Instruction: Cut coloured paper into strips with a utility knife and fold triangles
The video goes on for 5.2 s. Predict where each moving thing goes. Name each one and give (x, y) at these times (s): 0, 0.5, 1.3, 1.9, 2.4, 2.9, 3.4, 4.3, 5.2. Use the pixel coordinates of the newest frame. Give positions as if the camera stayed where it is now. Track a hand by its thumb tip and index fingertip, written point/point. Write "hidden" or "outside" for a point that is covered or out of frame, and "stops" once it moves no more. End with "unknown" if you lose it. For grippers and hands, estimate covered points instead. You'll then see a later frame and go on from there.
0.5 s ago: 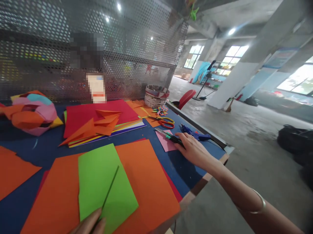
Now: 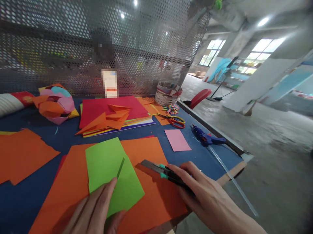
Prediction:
black and teal utility knife: (169, 174) (167, 188) (168, 199) (170, 209) (164, 211) (162, 216) (158, 218) (147, 225) (141, 233)
right hand: (183, 184)/(167, 169) (186, 195)/(163, 182) (181, 207)/(161, 193) (183, 213)/(161, 199) (176, 219)/(157, 201) (171, 223)/(154, 203) (169, 229)/(150, 208) outside/(140, 213) outside/(136, 216)

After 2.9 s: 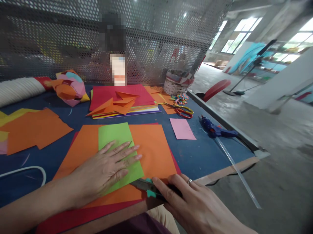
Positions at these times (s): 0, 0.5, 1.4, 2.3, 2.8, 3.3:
black and teal utility knife: (157, 189) (153, 190) (143, 194) (137, 198) (134, 198) (133, 198)
right hand: (165, 196)/(151, 178) (163, 200)/(147, 182) (153, 203)/(137, 183) (144, 207)/(133, 185) (144, 206)/(131, 186) (143, 204)/(131, 187)

